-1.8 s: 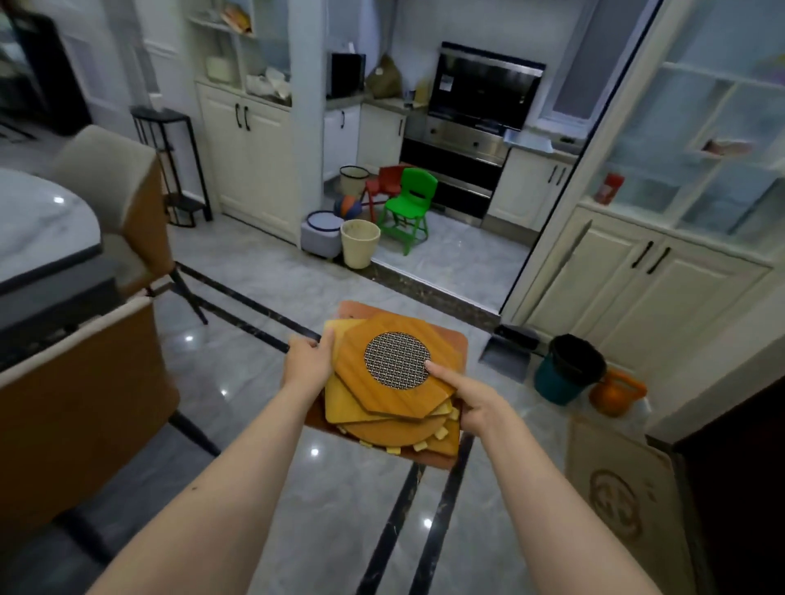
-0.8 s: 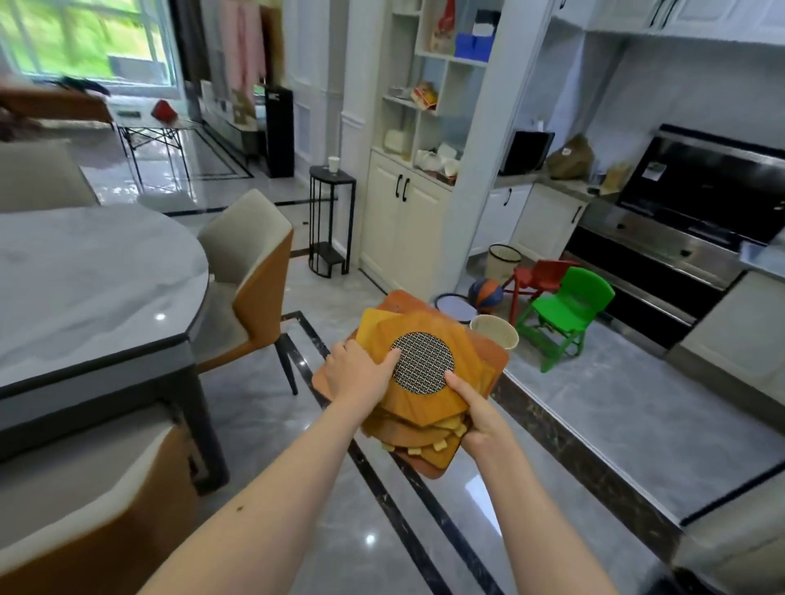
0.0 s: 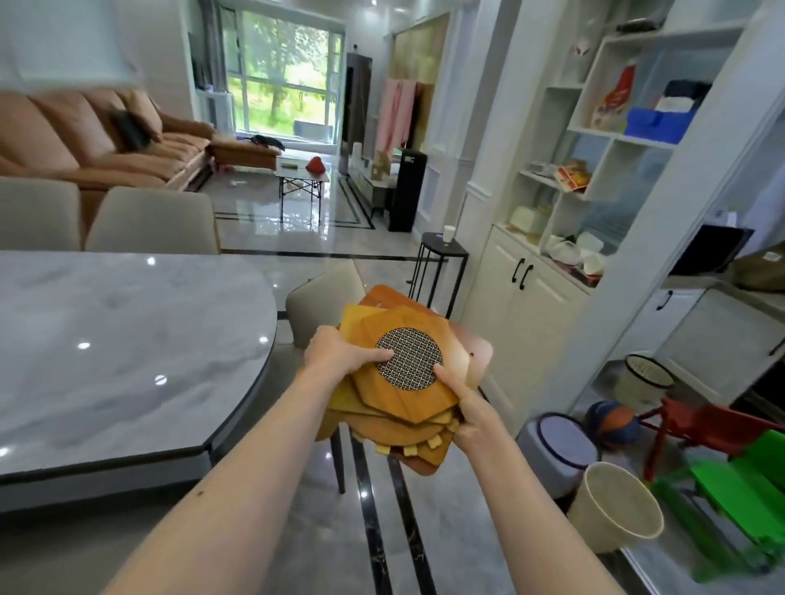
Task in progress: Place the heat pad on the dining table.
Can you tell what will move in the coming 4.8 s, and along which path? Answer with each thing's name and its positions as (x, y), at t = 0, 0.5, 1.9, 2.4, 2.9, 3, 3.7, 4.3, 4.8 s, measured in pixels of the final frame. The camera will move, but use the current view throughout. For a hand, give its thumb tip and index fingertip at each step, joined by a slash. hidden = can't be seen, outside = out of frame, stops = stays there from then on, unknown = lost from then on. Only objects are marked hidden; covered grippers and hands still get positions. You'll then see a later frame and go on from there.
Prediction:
reddish-brown slotted rectangular heat pad: (411, 378) (409, 316) (260, 264) (215, 321) (205, 356) (205, 358) (198, 369) (202, 367) (200, 358)
octagonal wooden heat pad with mesh center: (408, 359) (409, 290) (272, 237) (242, 270) (203, 295) (201, 294) (198, 303) (202, 304) (188, 307)
yellow square heat pad with mesh center: (356, 321) (369, 258) (263, 256) (253, 289) (216, 311) (213, 310) (211, 318) (215, 318) (203, 321)
round smiley-face wooden heat pad: (395, 431) (402, 339) (299, 265) (277, 283) (242, 298) (241, 297) (236, 305) (240, 304) (227, 306)
sunburst bamboo slat heat pad: (411, 449) (414, 351) (312, 256) (281, 275) (244, 288) (243, 286) (237, 295) (241, 295) (226, 295)
left hand: (398, 348)/(341, 340) (405, 276)/(367, 279) (270, 228)/(245, 250) (244, 266)/(233, 292) (209, 291)/(202, 319) (207, 292)/(201, 317) (204, 301)/(201, 328) (207, 302)/(204, 325) (194, 305)/(194, 327)
right hand: (428, 367)/(433, 370) (425, 292)/(422, 304) (299, 220)/(287, 236) (263, 270)/(253, 285) (261, 299)/(270, 307) (252, 296)/(253, 302) (248, 316)/(226, 312) (254, 313)/(231, 311) (248, 320)/(216, 321)

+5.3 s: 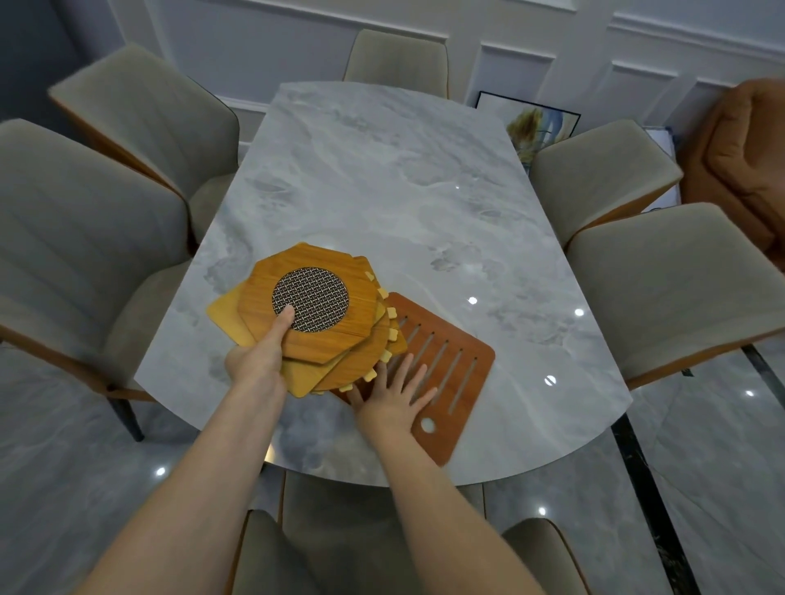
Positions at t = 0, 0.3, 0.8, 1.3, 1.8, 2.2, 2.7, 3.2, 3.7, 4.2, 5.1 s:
reddish-brown slotted rectangular heat pad: (415, 372) (397, 386) (389, 387) (387, 388) (393, 382) (394, 378) stops
octagonal wooden heat pad with mesh center: (310, 301) (308, 306) (305, 312) (318, 317) (323, 320) (333, 329) (523, 357) outside outside outside outside
yellow square heat pad with mesh center: (280, 326) (280, 333) (277, 339) (291, 342) (294, 345) (302, 351) (469, 369) outside outside outside (762, 171)
round smiley-face wooden heat pad: (352, 364) (353, 370) (352, 374) (364, 376) (366, 380) (376, 388) (540, 437) outside outside outside outside
sunburst bamboo slat heat pad: (385, 356) (385, 361) (384, 365) (395, 370) (397, 376) (404, 387) (577, 443) (765, 395) outside outside outside
left hand: (296, 304)/(279, 322) (295, 309)/(277, 324) (292, 317)/(270, 333) (309, 319)/(289, 334) (309, 323)/(288, 341) (319, 330)/(296, 344) (497, 352)/(461, 356) outside outside outside (764, 152)/(735, 171)
right hand: (348, 380)/(383, 355) (378, 418)/(369, 380) (386, 409)/(380, 367) (374, 427)/(373, 383) (372, 417)/(378, 377) (382, 402)/(386, 371) (623, 404)/(575, 396) outside outside outside outside

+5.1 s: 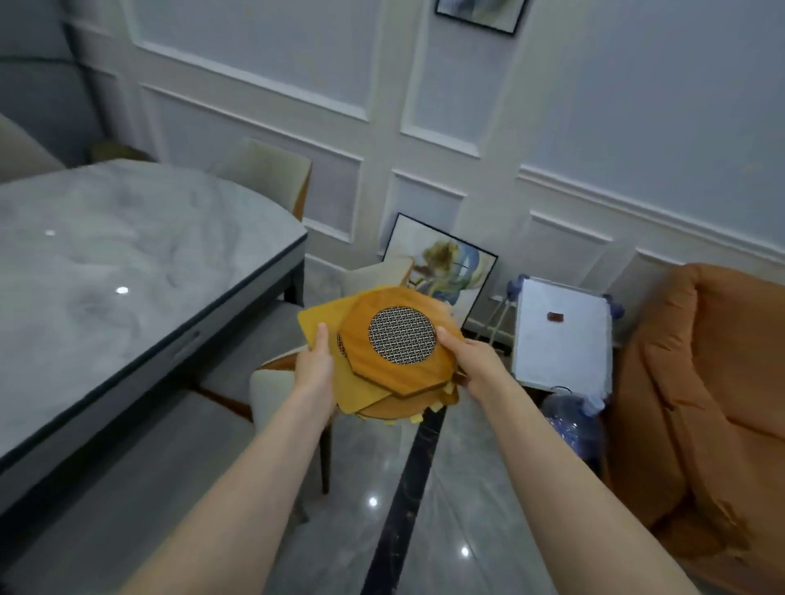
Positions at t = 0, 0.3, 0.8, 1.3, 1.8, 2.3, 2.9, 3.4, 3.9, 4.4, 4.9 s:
octagonal wooden heat pad with mesh center: (401, 336) (312, 285) (117, 312) (44, 339) (17, 375) (13, 378) stops
yellow square heat pad with mesh center: (356, 353) (263, 313) (27, 401) outside outside outside outside outside (180, 308) (260, 269) (223, 267)
round smiley-face wooden heat pad: (399, 402) (302, 340) (119, 366) (8, 412) outside outside outside (74, 371) (237, 291) (318, 250) (284, 244)
sunburst bamboo slat heat pad: (423, 412) (320, 344) (134, 369) (44, 396) outside outside outside (99, 368) (254, 294) (326, 258) (294, 252)
square wooden heat pad with petal cutouts: hidden hidden hidden outside outside outside outside outside (217, 236) (201, 237) (185, 238)
left hand: (321, 322)/(327, 341) (220, 288)/(232, 305) outside outside outside outside outside outside (142, 269)/(163, 282) (263, 237)/(273, 238) (229, 234)/(227, 232)
right hand: (434, 329)/(438, 339) (341, 263)/(345, 276) (162, 288)/(154, 294) (91, 320)/(88, 333) (53, 356)/(82, 352) (36, 400)/(10, 371) (41, 398)/(8, 373) (40, 316)/(46, 319) (227, 254)/(243, 257) (318, 222)/(321, 230) (279, 214)/(284, 220)

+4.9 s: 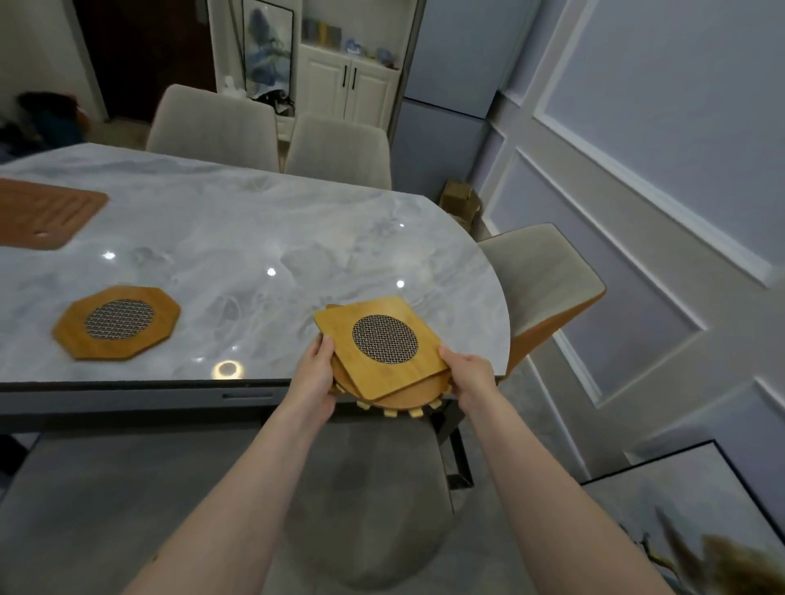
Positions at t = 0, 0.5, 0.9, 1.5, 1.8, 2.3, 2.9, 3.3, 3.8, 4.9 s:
yellow square heat pad with mesh center: (384, 340) (384, 303) (385, 315) (366, 329) stops
round smiley-face wooden heat pad: (399, 390) (343, 318) (295, 302) (312, 295) (316, 298) (324, 299) (443, 311) (609, 331) (769, 331) (568, 185)
sunburst bamboo slat heat pad: (402, 411) (374, 360) (325, 345) (322, 346) (324, 349) (333, 352) (443, 360) (611, 379) (703, 345) (533, 188)
square wooden heat pad with petal cutouts: (290, 304) (288, 294) (218, 300) (243, 292) (247, 293) (258, 293) (387, 283) (548, 292) (698, 288) (522, 174)
left hand: (329, 332)/(342, 326) (290, 308)/(294, 304) (232, 316)/(229, 310) (253, 309)/(250, 303) (258, 312)/(254, 304) (267, 310)/(267, 303) (390, 301)/(389, 296) (553, 312)/(547, 308) (703, 305)/(696, 297) (529, 186)/(526, 186)
right hand: (437, 345)/(441, 356) (426, 310)/(420, 317) (415, 331)/(410, 335) (399, 336)/(402, 351) (395, 339)/(405, 356) (395, 341)/(413, 342) (468, 321)/(478, 334) (625, 339)/(636, 354) (784, 339)/outside (569, 180)/(561, 190)

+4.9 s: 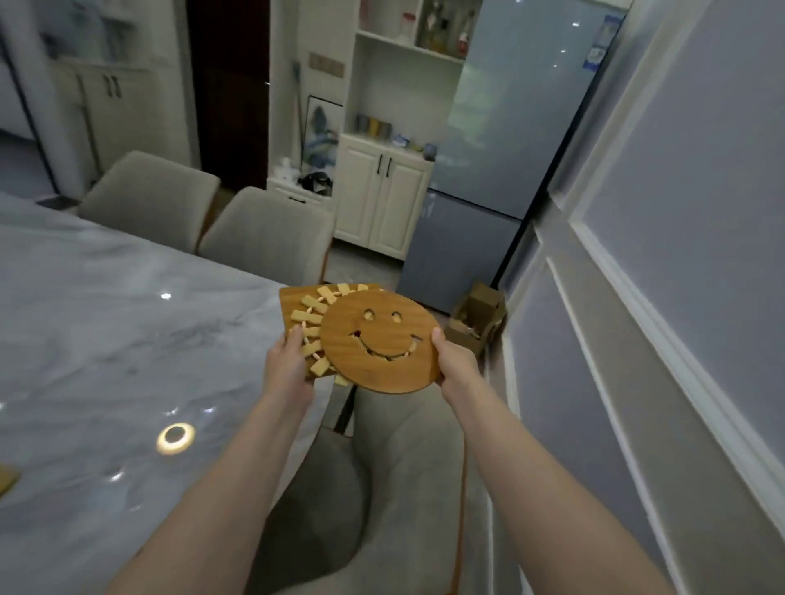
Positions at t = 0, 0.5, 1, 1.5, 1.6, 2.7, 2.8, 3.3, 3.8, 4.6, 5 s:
round smiley-face wooden heat pad: (381, 340) (315, 316) (234, 382) (248, 386) (247, 396) (248, 415) (247, 417) (247, 425) stops
sunburst bamboo slat heat pad: (321, 331) (266, 340) (180, 429) (140, 475) (152, 466) (198, 428) (199, 427) (228, 401) (290, 328) (377, 215) (353, 192)
square wooden heat pad with petal cutouts: (293, 303) (230, 331) (124, 445) (92, 530) (103, 524) (159, 474) (161, 474) (189, 438) (255, 344) (357, 217) (334, 192)
left hand: (298, 328)/(313, 324) (244, 348)/(256, 339) (146, 458)/(151, 442) (102, 547)/(90, 543) (118, 535)/(106, 532) (170, 484)/(161, 476) (172, 482)/(163, 476) (200, 447)/(192, 442) (267, 352)/(270, 344) (364, 219)/(363, 218) (339, 195)/(338, 195)
right hand: (431, 328)/(426, 340) (346, 304)/(336, 303) (275, 351)/(265, 355) (278, 359)/(273, 363) (275, 367)/(270, 371) (271, 387)/(283, 384) (271, 388)/(283, 384) (267, 369)/(267, 372) (317, 302)/(311, 320) (390, 213)/(387, 218) (365, 191)/(364, 195)

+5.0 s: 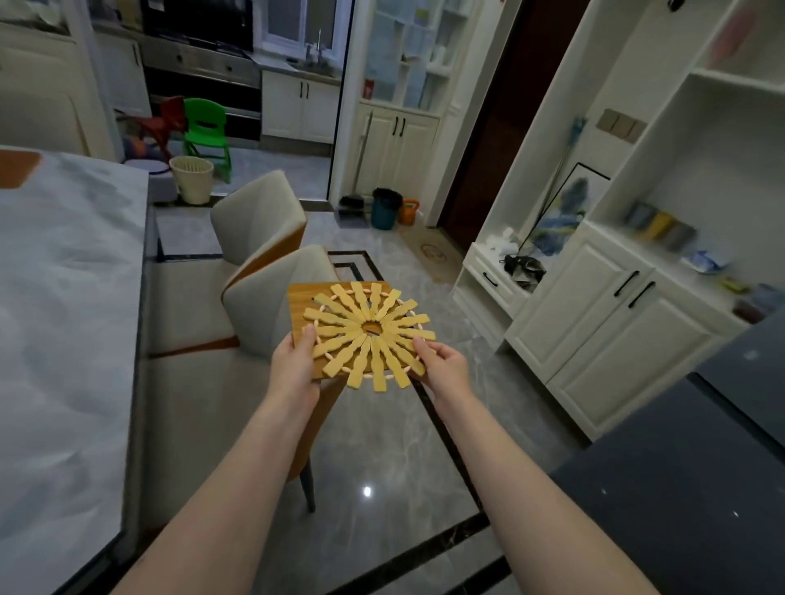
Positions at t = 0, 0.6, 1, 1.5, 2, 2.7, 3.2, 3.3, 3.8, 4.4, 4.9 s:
sunburst bamboo slat heat pad: (372, 330) (338, 216) (299, 198) (189, 218) (90, 295) (68, 339) (63, 329) (63, 329) (58, 331) (85, 284) (85, 284)
square wooden heat pad with petal cutouts: (316, 315) (290, 217) (251, 215) (138, 252) (68, 351) (57, 443) (44, 431) (47, 424) (50, 423) (60, 328) (157, 197)
left hand: (312, 326)/(323, 322) (293, 223)/(295, 227) (264, 217)/(261, 219) (151, 255)/(140, 260) (67, 355)/(54, 362) (69, 469)/(48, 492) (56, 459)/(28, 475) (57, 452)/(32, 467) (61, 452)/(36, 466) (61, 346)/(45, 351) (152, 206)/(141, 207)
right hand: (412, 339)/(410, 345) (363, 226)/(360, 231) (313, 206)/(311, 214) (198, 218)/(198, 225) (97, 287)/(95, 294) (74, 328)/(66, 310) (94, 350)/(37, 358) (94, 349)/(36, 358) (90, 351)/(33, 360) (89, 291)/(84, 302) (184, 188)/(177, 189)

